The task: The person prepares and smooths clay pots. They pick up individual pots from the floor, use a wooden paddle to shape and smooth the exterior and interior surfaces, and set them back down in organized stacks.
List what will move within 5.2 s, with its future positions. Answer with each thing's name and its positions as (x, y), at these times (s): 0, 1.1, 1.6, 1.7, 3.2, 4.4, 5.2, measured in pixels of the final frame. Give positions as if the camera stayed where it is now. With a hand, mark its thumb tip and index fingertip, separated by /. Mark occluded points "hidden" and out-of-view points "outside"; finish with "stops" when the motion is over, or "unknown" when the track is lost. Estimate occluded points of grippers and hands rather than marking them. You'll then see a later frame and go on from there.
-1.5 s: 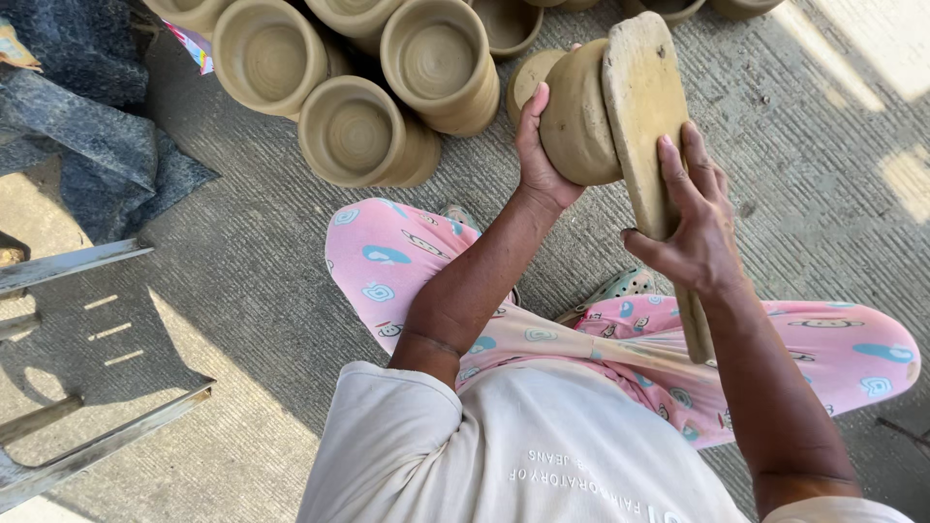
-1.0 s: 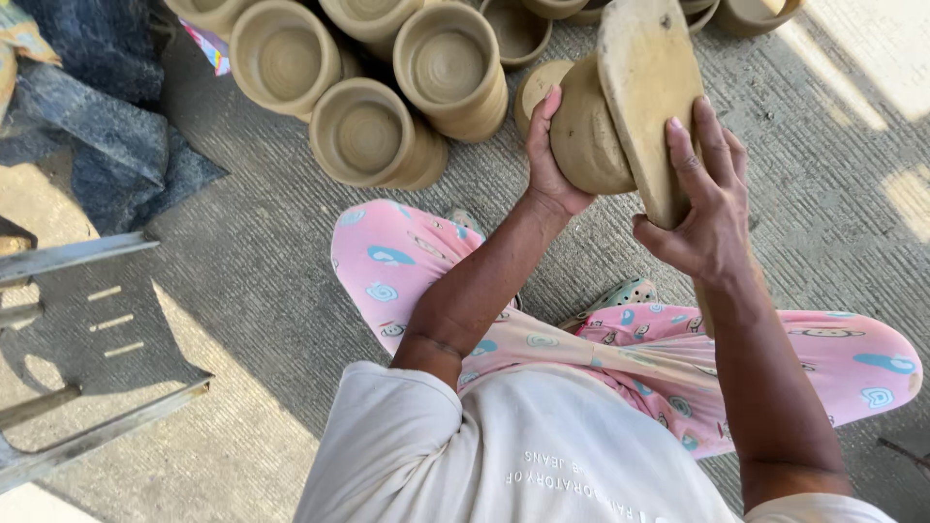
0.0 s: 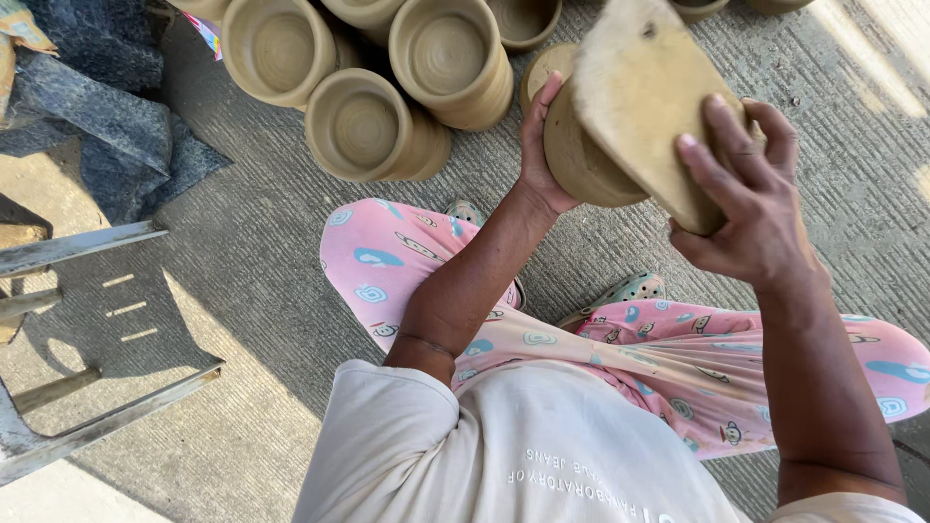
wooden paddle: (683, 145) (677, 132) (622, 259) (615, 273) stops
shallow round clay pot: (593, 138) (610, 152) (621, 104) (620, 107) (572, 59) (571, 67) (571, 67)
left hand: (548, 75)/(625, 65) (554, 95)/(618, 90) (527, 71)/(604, 59) (536, 71)/(607, 60) (569, 120)/(521, 96) (617, 156)/(587, 138) (603, 80)/(701, 82)
right hand: (679, 219)/(679, 141) (691, 206)/(677, 122) (591, 262)/(624, 231) (603, 231)/(636, 207) (604, 16)/(588, 15) unknown

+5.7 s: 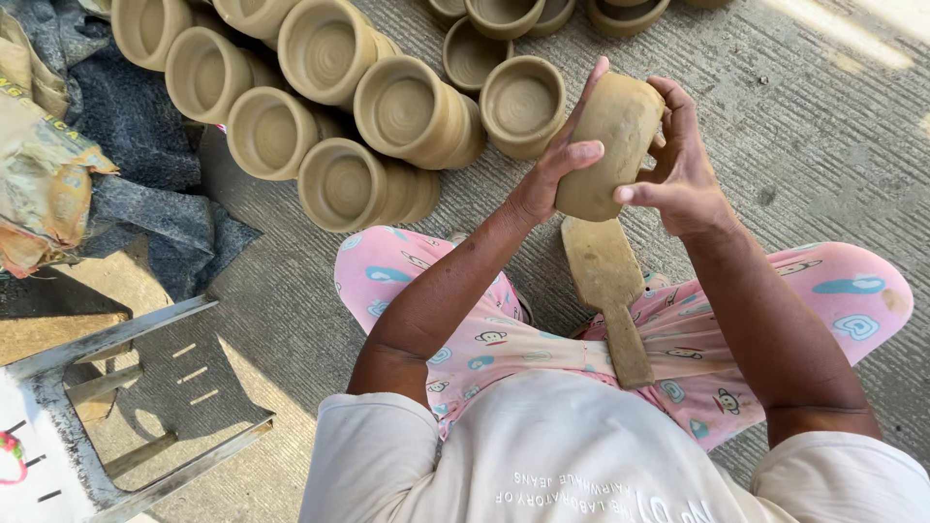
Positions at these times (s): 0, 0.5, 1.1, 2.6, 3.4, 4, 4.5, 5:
shallow round clay pot: (609, 147) (637, 130) (642, 140) (615, 146) (613, 134) (619, 142) (602, 128) (615, 140)
left hand: (596, 141)/(599, 63) (624, 177)/(621, 51) (624, 154)/(622, 63) (600, 138)/(604, 69) (587, 118)/(584, 45) (606, 164)/(600, 70) (567, 102)/(588, 65) (591, 170)/(597, 66)
right hand: (618, 196)/(658, 81) (699, 116)/(679, 71) (666, 153)/(703, 88) (638, 160)/(661, 99) (610, 212)/(665, 59) (663, 117)/(684, 77) (591, 210)/(651, 58) (666, 113)/(676, 83)

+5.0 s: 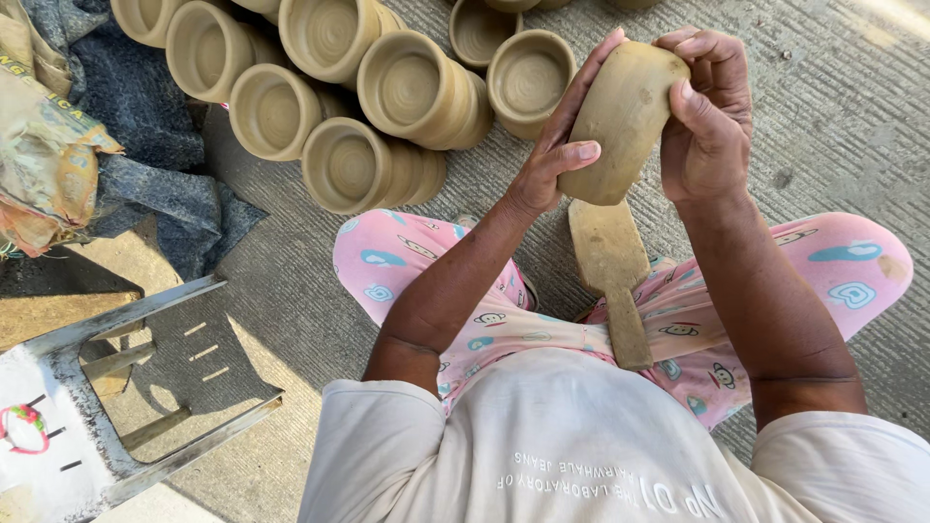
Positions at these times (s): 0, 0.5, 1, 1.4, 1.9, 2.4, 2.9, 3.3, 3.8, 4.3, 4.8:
wooden paddle: (613, 266) (613, 266) (617, 248) (579, 145) (564, 134) (575, 138) (587, 115) (594, 112) (657, 206) (638, 233) (638, 233)
shallow round clay pot: (622, 123) (563, 137) (501, 124) (526, 151) (534, 149) (534, 157) (545, 145) (552, 140) (542, 113) (548, 112) (562, 115)
left hand: (596, 155)/(604, 44) (515, 169)/(530, 73) (443, 147)/(496, 98) (478, 126)/(539, 94) (490, 119)/(548, 90) (493, 118)/(553, 93) (497, 113)/(555, 89) (505, 116)/(565, 89) (479, 123)/(530, 86) (483, 116)/(540, 66) (519, 121)/(555, 68)
right hand: (675, 94)/(686, 63) (638, 140)/(621, 116) (594, 275)/(629, 213) (618, 234)/(613, 121) (612, 220)/(598, 120) (619, 216)/(584, 144) (634, 183)/(596, 108) (636, 198)/(589, 133) (608, 220)/(644, 175) (631, 127)/(617, 97) (632, 69)/(613, 49)

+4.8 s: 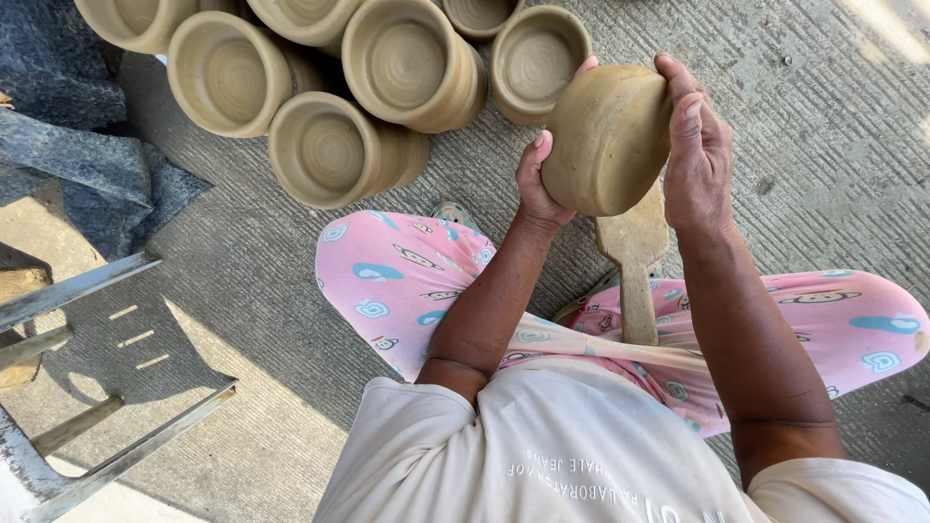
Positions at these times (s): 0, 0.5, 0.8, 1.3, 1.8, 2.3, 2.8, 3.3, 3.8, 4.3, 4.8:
shallow round clay pot: (607, 139) (589, 126) (621, 128) (541, 45) stops
shallow round clay pot: hidden hidden hidden hidden hidden hidden hidden hidden outside (695, 186) (633, 174)
left hand: (545, 131)/(584, 68) (528, 110)/(565, 67) (561, 109)/(584, 71) (532, 84)/(492, 73) (532, 85)/(490, 87) (536, 87)/(490, 86) (545, 132)/(521, 133) (571, 164)/(558, 163) (607, 136)/(603, 125) (616, 140)/(685, 158) (611, 155)/(631, 75)
right hand: (694, 98)/(660, 62) (562, 219)/(559, 156) (706, 113)/(646, 90) (567, 11)/outside (555, 14)/outside (554, 11)/outside outside unknown

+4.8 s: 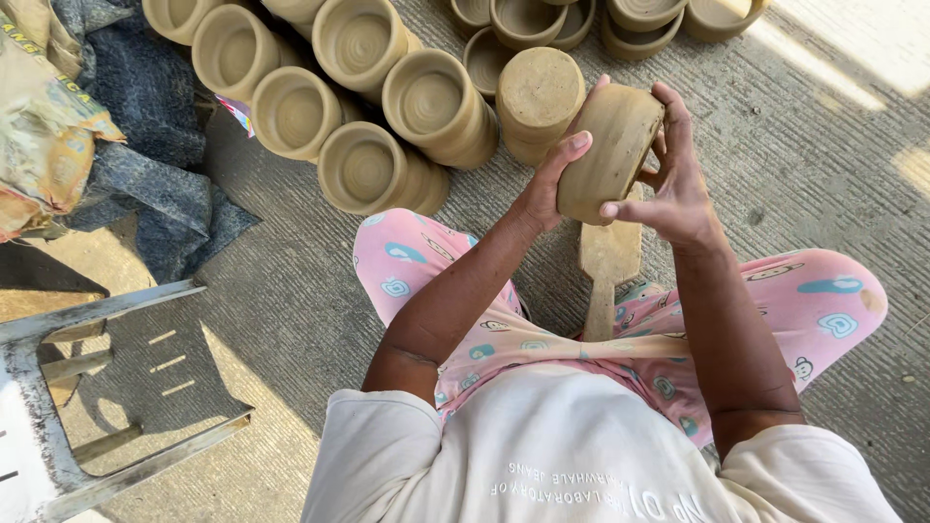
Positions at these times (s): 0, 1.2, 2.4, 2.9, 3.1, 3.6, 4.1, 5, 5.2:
shallow round clay pot: (609, 154) (631, 155) (623, 147) (633, 163) (629, 154) (612, 147) (629, 138) (638, 146) (639, 144)
left hand: (587, 133)/(603, 85) (616, 153)/(620, 92) (607, 130)/(614, 79) (622, 169)/(628, 100) (617, 157)/(626, 91) (591, 122)/(600, 82) (601, 140)/(594, 66) (621, 173)/(623, 93) (614, 139)/(616, 74)
right hand: (601, 213)/(664, 85) (653, 166)/(677, 119) (631, 202)/(670, 88) (678, 137)/(680, 130) (682, 147)/(680, 99) (619, 161)/(635, 107) (642, 184)/(677, 80) (690, 142)/(710, 83) (645, 196)/(684, 87)

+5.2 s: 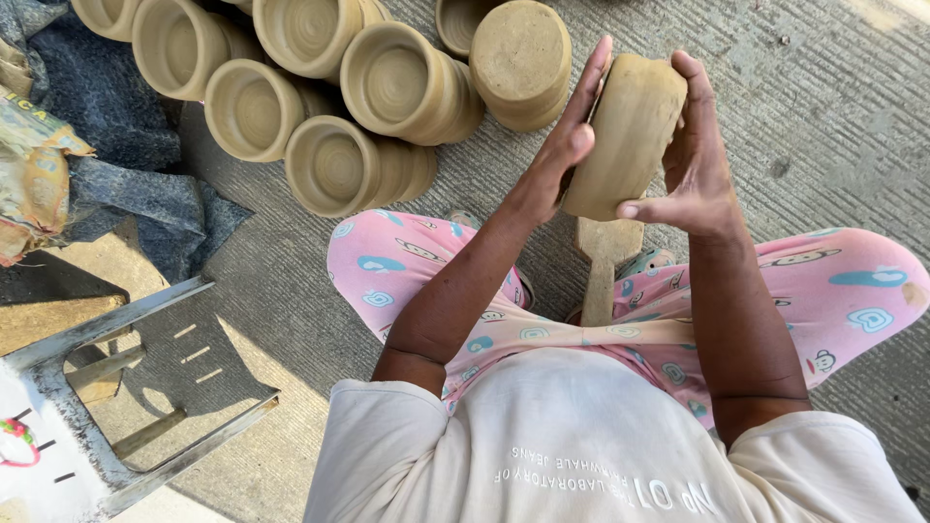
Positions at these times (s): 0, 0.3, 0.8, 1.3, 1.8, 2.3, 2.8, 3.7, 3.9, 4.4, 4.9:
wooden paddle: (607, 243) (607, 243) (607, 243) (607, 243) (607, 243) (607, 243) (607, 243) (634, 202) (708, 153) (568, 170) (528, 158)
shallow round clay pot: (625, 137) (613, 135) (638, 132) (631, 132) (612, 148) (612, 144) (617, 89) (534, 93) (541, 90) (549, 118) (529, 139)
left hand: (593, 135)/(597, 45) (591, 139)/(603, 58) (624, 180)/(604, 58) (570, 103)/(578, 57) (498, 108)/(574, 67) (565, 124)/(575, 75) (587, 127)/(563, 41) (439, 95)/(514, 48) (454, 89)/(521, 48) (474, 99)/(547, 63) (465, 99)/(542, 64)
right hand: (629, 206)/(679, 56) (599, 191)/(658, 86) (718, 135)/(708, 44) (757, 113)/(683, 58) (691, 108)/(665, 68) (682, 105)/(659, 70) (625, 88)/(632, 39) (613, 200)/(666, 157) (681, 205)/(774, 83) (611, 244)/(629, 136) (607, 232)/(596, 151)

